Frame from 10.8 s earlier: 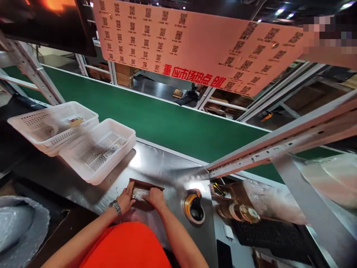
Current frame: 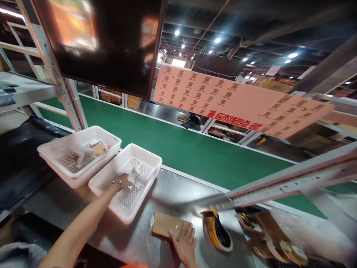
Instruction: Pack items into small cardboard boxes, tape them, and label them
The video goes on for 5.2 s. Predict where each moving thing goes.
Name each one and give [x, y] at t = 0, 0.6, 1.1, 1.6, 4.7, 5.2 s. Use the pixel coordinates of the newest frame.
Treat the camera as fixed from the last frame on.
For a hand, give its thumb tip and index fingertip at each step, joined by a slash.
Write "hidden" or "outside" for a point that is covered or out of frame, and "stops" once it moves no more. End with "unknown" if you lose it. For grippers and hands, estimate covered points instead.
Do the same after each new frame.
white shipping label: [133, 176] [159, 202] [199, 243] outside [175, 234] [174, 229]
right hand: [171, 229]/[183, 225] [172, 223]/[169, 224] outside/[192, 261] outside [170, 240]/[174, 248] [172, 239]/[176, 250]

